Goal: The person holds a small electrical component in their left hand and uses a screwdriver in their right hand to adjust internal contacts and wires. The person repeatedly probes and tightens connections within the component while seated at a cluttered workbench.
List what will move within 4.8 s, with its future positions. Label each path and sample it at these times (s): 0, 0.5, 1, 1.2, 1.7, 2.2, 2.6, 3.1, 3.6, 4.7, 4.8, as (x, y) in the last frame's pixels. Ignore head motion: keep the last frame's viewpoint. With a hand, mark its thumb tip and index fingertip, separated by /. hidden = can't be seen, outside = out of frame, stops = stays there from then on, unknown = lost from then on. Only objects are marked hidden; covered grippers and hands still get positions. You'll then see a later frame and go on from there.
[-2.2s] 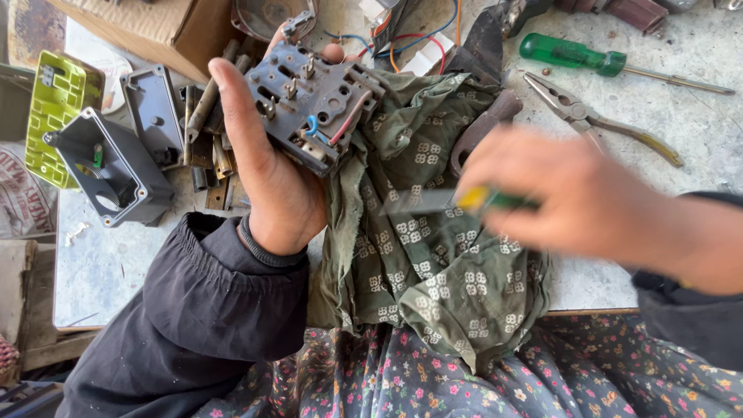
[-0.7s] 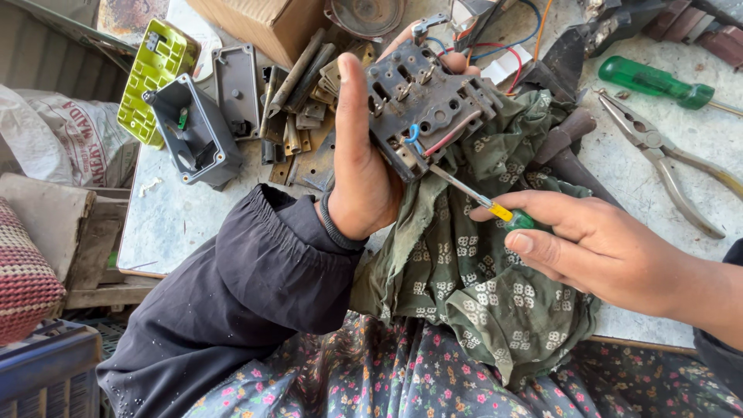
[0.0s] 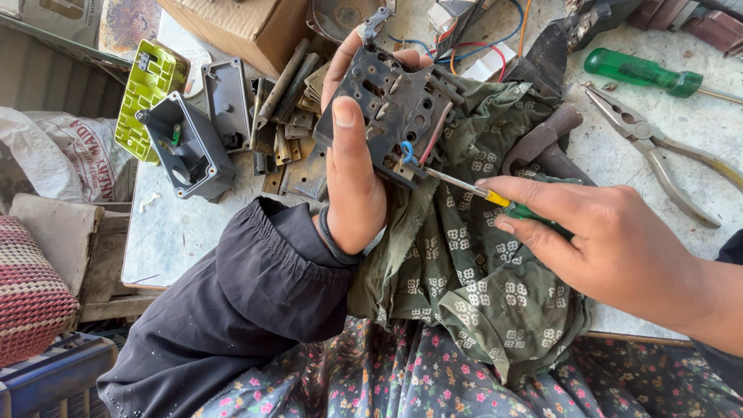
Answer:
dark gray electrical component with red and blue wires: (392, 114) (390, 111) (393, 116) (392, 117) (390, 119) (385, 127) (378, 125) (388, 121) (393, 119) (394, 130) (396, 131)
small green screwdriver with yellow collar: (498, 200) (496, 185) (483, 208) (479, 213) (477, 214) (480, 214) (474, 201) (474, 222) (481, 221) (483, 227) (488, 227)
left hand: (338, 107)/(362, 46) (331, 92)/(373, 52) (341, 96)/(379, 43) (341, 96)/(383, 47) (350, 111)/(369, 53) (354, 126)/(354, 62) (348, 122)/(343, 61) (337, 107)/(397, 68) (343, 101)/(379, 55) (367, 132)/(355, 64) (368, 127)/(359, 61)
right hand: (510, 231)/(491, 183) (506, 223)/(495, 163) (509, 237)/(479, 208) (506, 242)/(475, 214) (495, 236)/(464, 211) (493, 259)/(476, 197) (520, 234)/(484, 181) (479, 242)/(451, 221) (478, 249)/(462, 206) (482, 251)/(463, 212) (483, 254)/(464, 203)

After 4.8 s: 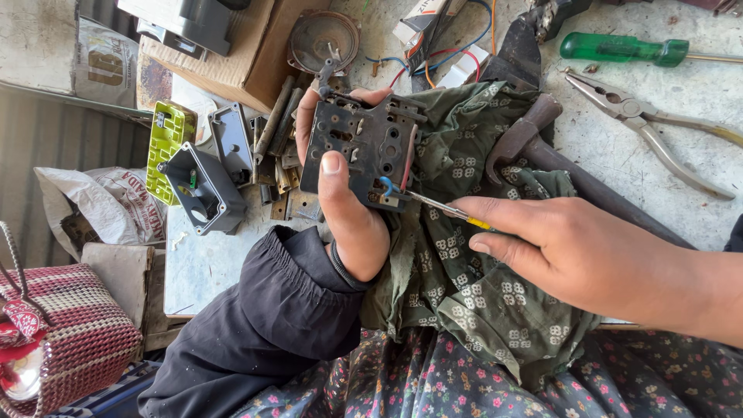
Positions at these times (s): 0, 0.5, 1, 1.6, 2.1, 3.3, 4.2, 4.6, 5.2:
dark gray electrical component with red and blue wires: (363, 149) (357, 151) (375, 130) (487, 104) (467, 156) (438, 159) (385, 149) (383, 156) (379, 162)
small green screwdriver with yellow collar: (477, 223) (459, 208) (504, 175) (544, 102) (522, 129) (533, 131) (490, 223) (479, 230) (479, 222)
green patterned cloth: (474, 242) (474, 242) (474, 242) (474, 242) (487, 257) (489, 251) (499, 273) stops
left hand: (329, 153)/(319, 88) (314, 161)/(308, 92) (302, 113)/(360, 65) (451, 217)/(426, 153) (379, 134)/(421, 113) (391, 160)/(388, 83) (299, 121)/(365, 71) (290, 133)/(365, 77) (293, 136)/(355, 89)
right hand: (475, 251)/(451, 202) (489, 247)/(458, 184) (500, 196)/(500, 162) (497, 185)/(508, 46) (478, 217)/(504, 56) (509, 215)/(516, 86) (503, 247)/(472, 210) (491, 256)/(464, 223) (507, 254)/(477, 216)

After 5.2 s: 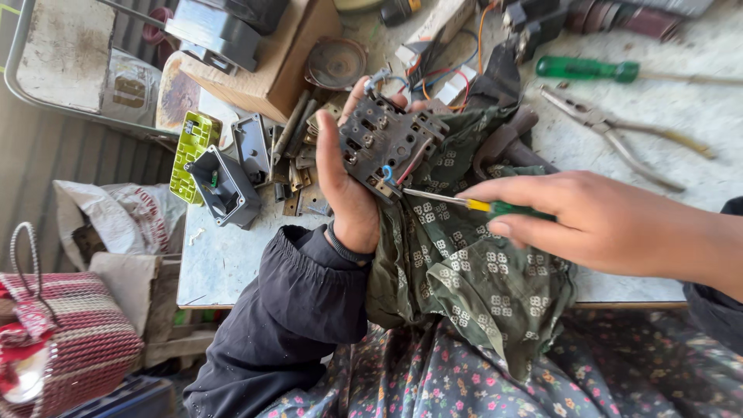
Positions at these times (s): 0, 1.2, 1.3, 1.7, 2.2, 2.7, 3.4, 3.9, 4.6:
dark gray electrical component with red and blue wires: (389, 144) (421, 267) (433, 257) (436, 244) (439, 232) (441, 223) (447, 222) stops
small green screwdriver with yellow collar: (478, 206) (543, 299) (544, 294) (520, 311) (537, 294) (548, 309) (549, 309) (550, 310) (551, 316)
left hand: (314, 114)/(370, 78) (347, 259)/(374, 192) (355, 243)/(395, 181) (360, 233)/(401, 173) (365, 219)/(403, 161) (373, 211)/(408, 163) (380, 209)/(417, 163) (385, 209)/(418, 163) (387, 212)/(425, 161)
right hand: (504, 233)/(476, 201) (557, 325)/(524, 291) (558, 319)/(524, 283) (540, 340)/(503, 299) (560, 312)/(523, 288) (572, 327)/(538, 305) (570, 326)/(534, 308) (570, 330)/(536, 309) (573, 329)/(536, 315)

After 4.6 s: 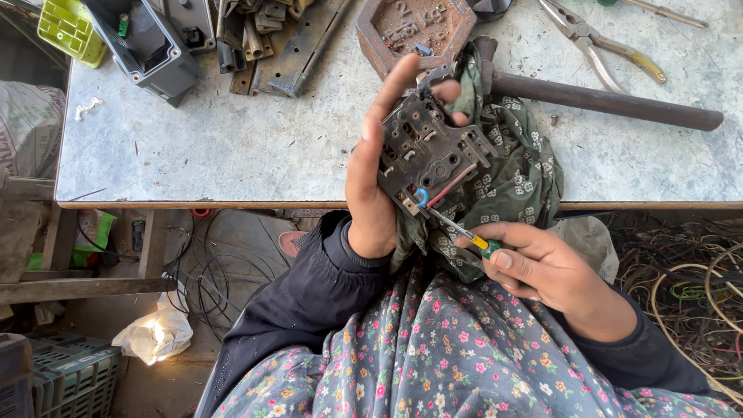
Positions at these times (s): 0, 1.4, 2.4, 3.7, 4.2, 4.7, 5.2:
dark gray electrical component with red and blue wires: (430, 151) (399, 145) (415, 144) (397, 141) (390, 134) (402, 145) (403, 138)
small green screwdriver with yellow collar: (479, 243) (477, 232) (474, 240) (494, 218) (522, 204) (488, 228) (505, 212)
left hand: (367, 123)/(408, 67) (380, 146)/(374, 94) (369, 127)/(389, 75) (355, 137)/(361, 74) (334, 113)/(367, 67) (340, 122)/(378, 68) (341, 110)/(383, 49)
right hand: (499, 254)/(465, 241) (488, 258)/(460, 216) (504, 260)/(469, 230) (490, 246)/(490, 201) (523, 229)/(526, 194) (496, 250)/(493, 219) (501, 232)/(511, 198)

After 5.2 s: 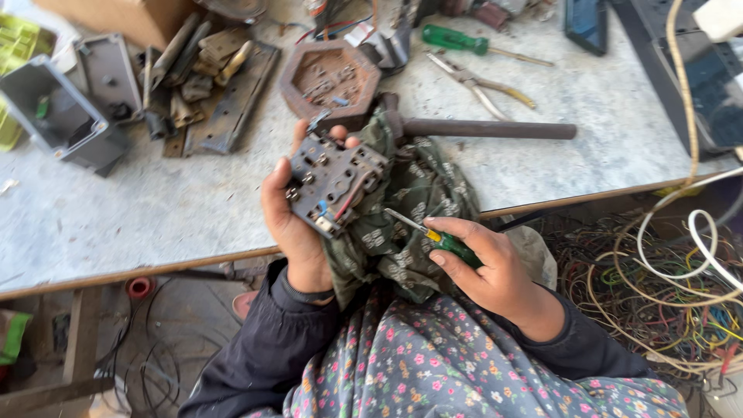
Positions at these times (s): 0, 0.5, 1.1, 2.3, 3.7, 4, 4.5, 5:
dark gray electrical component with red and blue wires: (334, 183) (334, 183) (336, 179) (341, 170) (337, 161) (334, 166) stops
small green screwdriver with yellow collar: (433, 236) (432, 232) (430, 231) (433, 221) (429, 213) (426, 219) stops
left hand: (279, 165)/(308, 120) (285, 162)/(312, 118) (284, 160)/(310, 113) (287, 146)/(316, 94) (282, 137)/(313, 84) (279, 143)/(310, 90) (278, 149)/(309, 97) (282, 149)/(311, 97)
right hand: (435, 254)/(434, 222) (434, 252)/(432, 219) (432, 250)/(433, 220) (434, 241)/(434, 212) (431, 234)/(430, 205) (427, 240)/(425, 211) stops

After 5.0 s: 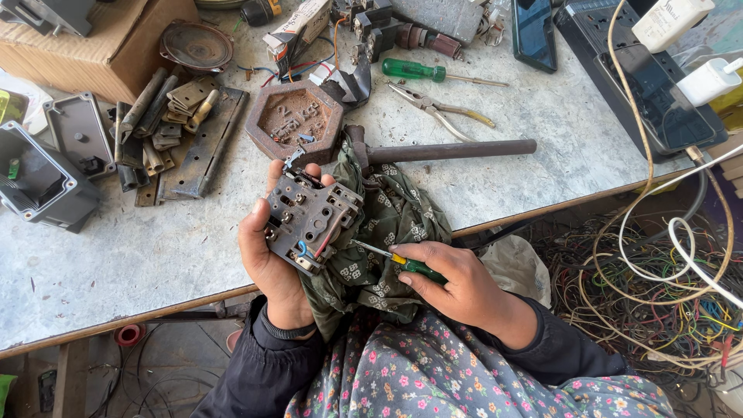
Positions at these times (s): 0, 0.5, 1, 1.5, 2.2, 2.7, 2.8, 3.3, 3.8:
dark gray electrical component with red and blue wires: (310, 219) (316, 211) (319, 216) (327, 213) (322, 205) (327, 206) stops
small green screwdriver with yellow collar: (399, 259) (406, 258) (400, 288) (394, 276) (385, 265) (390, 265) (390, 265) (391, 264) (393, 271)
left hand: (259, 204)/(283, 158) (257, 200)/(283, 156) (266, 208)/(286, 163) (278, 205)/(294, 162) (277, 194)/(293, 157) (283, 193)/(298, 158) (283, 194)/(299, 158) stops
right hand: (403, 278)/(397, 251) (409, 278)/(404, 249) (409, 306)/(397, 280) (400, 292)/(392, 267) (394, 280)/(382, 258) (401, 279)/(387, 255) (401, 279)/(388, 255) (401, 278)/(389, 255) (404, 285)/(389, 264)

